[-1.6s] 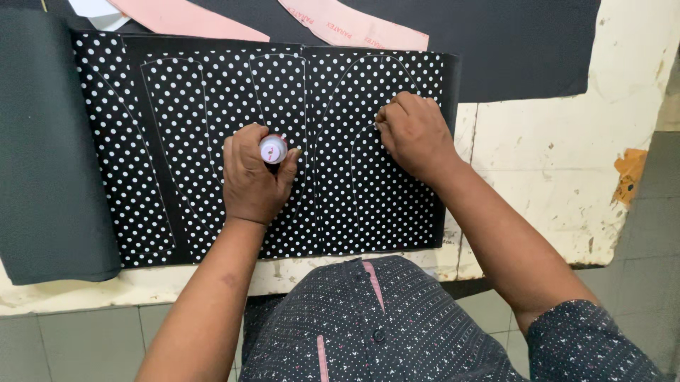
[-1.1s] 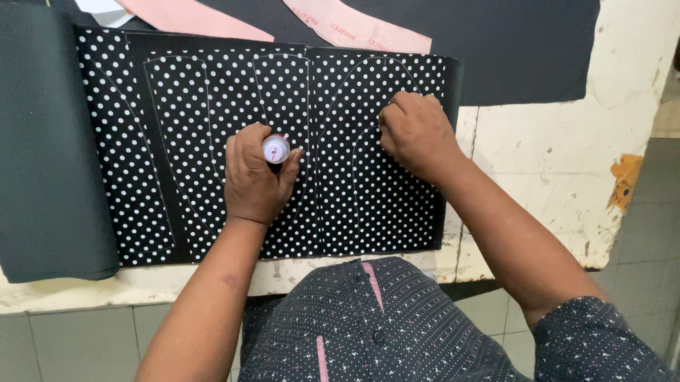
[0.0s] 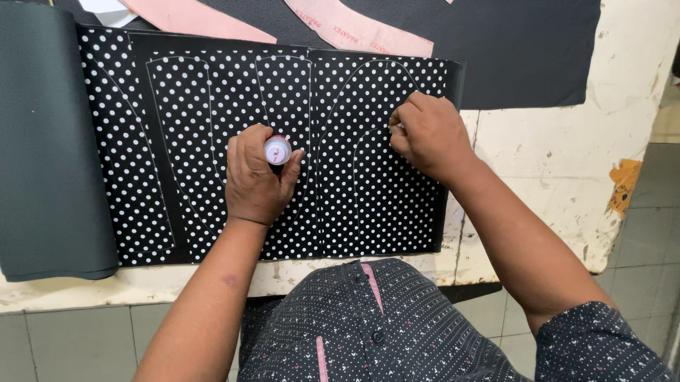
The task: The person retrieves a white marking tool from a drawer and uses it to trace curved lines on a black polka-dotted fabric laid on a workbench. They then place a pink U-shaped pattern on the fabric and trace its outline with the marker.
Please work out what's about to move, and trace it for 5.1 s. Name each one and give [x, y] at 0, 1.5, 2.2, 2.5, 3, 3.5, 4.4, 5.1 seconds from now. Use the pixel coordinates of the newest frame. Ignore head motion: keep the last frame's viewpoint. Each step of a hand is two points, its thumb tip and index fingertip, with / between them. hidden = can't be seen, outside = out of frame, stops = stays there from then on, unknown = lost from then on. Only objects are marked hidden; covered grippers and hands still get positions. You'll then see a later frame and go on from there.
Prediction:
small white folded swab: [395, 127] [400, 133] [413, 138] [408, 136] [407, 131] [418, 136] [428, 139] [420, 150]
right hand: [396, 129]/[399, 127] [404, 136]/[402, 130] [409, 141]/[411, 137] [408, 139]/[408, 135] [407, 134]/[407, 132] [416, 140]/[418, 134] [423, 145]/[426, 136] [410, 151]/[414, 148]

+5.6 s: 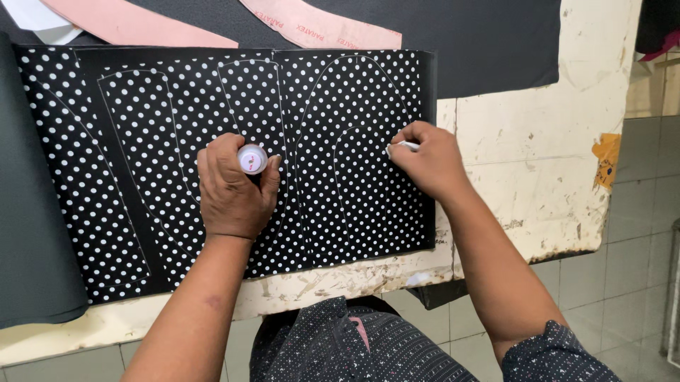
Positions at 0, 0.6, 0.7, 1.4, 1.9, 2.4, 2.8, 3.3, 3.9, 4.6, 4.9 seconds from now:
small white folded swab: [402, 146] [398, 148] [399, 146] [406, 160] [402, 156] [402, 154] [404, 142] [401, 141] [410, 160] [397, 157] [393, 167]
right hand: [395, 148]/[398, 145] [393, 149]/[395, 146] [393, 149]/[395, 145] [399, 161]/[402, 159] [393, 156]/[398, 154] [397, 152]/[400, 151] [397, 145]/[399, 142] [395, 145]/[396, 142] [405, 164]/[405, 159] [400, 161]/[401, 159] [397, 170]/[394, 166]

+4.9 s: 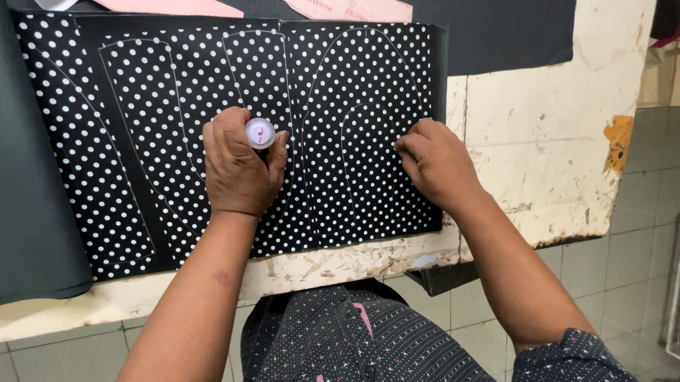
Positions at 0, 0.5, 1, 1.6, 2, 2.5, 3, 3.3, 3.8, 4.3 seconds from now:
small white bottle with red label: [259, 134] [259, 134] [258, 133] [259, 133] [260, 133] [258, 134] [265, 133] [339, 177] [348, 187] [340, 199]
small white folded swab: [399, 147] [402, 151] [404, 155] [411, 148] [402, 150] [438, 142] [410, 207] [395, 188] [381, 200] [371, 209]
left hand: [286, 130]/[246, 105] [285, 129]/[247, 104] [286, 131]/[247, 107] [286, 129]/[248, 105] [288, 128]/[247, 101] [288, 127]/[247, 97] [290, 140]/[270, 103] [326, 191]/[341, 155] [334, 192]/[351, 164] [328, 199]/[343, 179]
right hand: [403, 151]/[401, 146] [403, 145]/[402, 143] [402, 157]/[404, 154] [408, 151]/[407, 147] [402, 148]/[403, 146] [432, 141]/[433, 139] [403, 207]/[402, 199] [394, 191]/[389, 181] [375, 202]/[371, 196] [366, 209]/[359, 206]

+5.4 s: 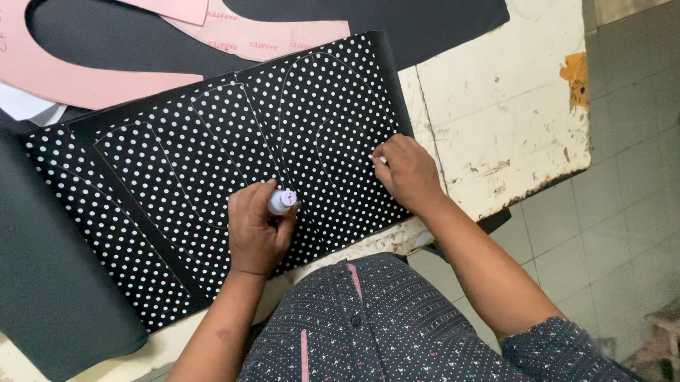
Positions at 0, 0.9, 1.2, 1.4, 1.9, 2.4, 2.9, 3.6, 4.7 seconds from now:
small white folded swab: [379, 159] [377, 153] [376, 148] [376, 150] [392, 166] [381, 173] [381, 174] [381, 165] [396, 179]
right hand: [377, 161]/[380, 159] [374, 154]/[376, 150] [372, 150]/[375, 146] [372, 148]/[374, 145] [388, 167]/[390, 163] [379, 171]/[381, 167] [380, 172]/[382, 170] [377, 165]/[379, 161] [390, 181]/[393, 176]

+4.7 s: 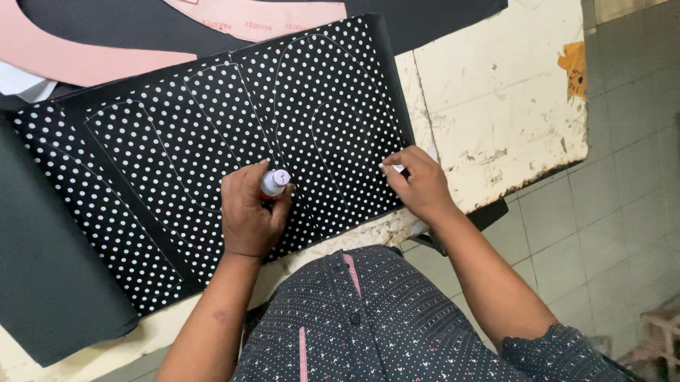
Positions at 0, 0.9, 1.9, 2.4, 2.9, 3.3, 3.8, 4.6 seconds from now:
small white bottle with red label: [273, 184] [273, 183] [317, 198] [334, 209] [286, 196] [291, 199] stops
small white folded swab: [393, 168] [380, 169] [355, 195] [354, 210] [388, 180] [380, 175] [379, 166] [381, 175]
left hand: [292, 182]/[267, 154] [293, 181]/[268, 154] [311, 206]/[317, 178] [322, 210]/[343, 195] [309, 193]/[289, 173] [313, 193]/[294, 170] stops
right hand: [386, 169]/[389, 164] [377, 170]/[378, 166] [348, 197]/[343, 193] [347, 209]/[338, 209] [380, 176]/[382, 171] [373, 168]/[376, 166] [370, 160]/[373, 158] [373, 172]/[376, 169]

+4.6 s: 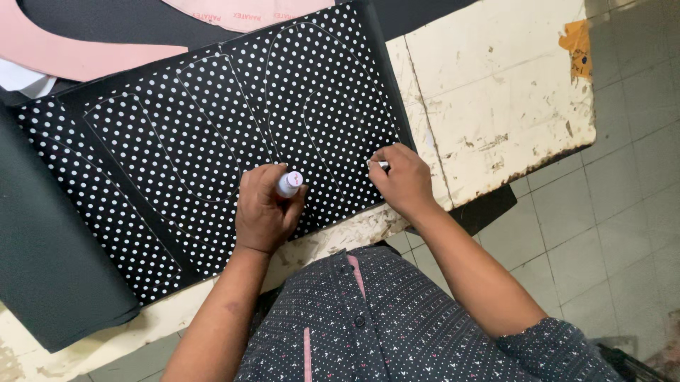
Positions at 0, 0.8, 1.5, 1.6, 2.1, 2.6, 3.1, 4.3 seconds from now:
small white folded swab: [379, 163] [387, 164] [377, 151] [375, 151] [399, 156] [378, 169] [374, 168] [378, 181]
right hand: [371, 161]/[374, 158] [380, 164]/[382, 159] [367, 147]/[370, 144] [367, 148]/[369, 146] [394, 161]/[393, 149] [374, 171]/[377, 168] [370, 166]/[372, 164] [377, 180]/[379, 178]

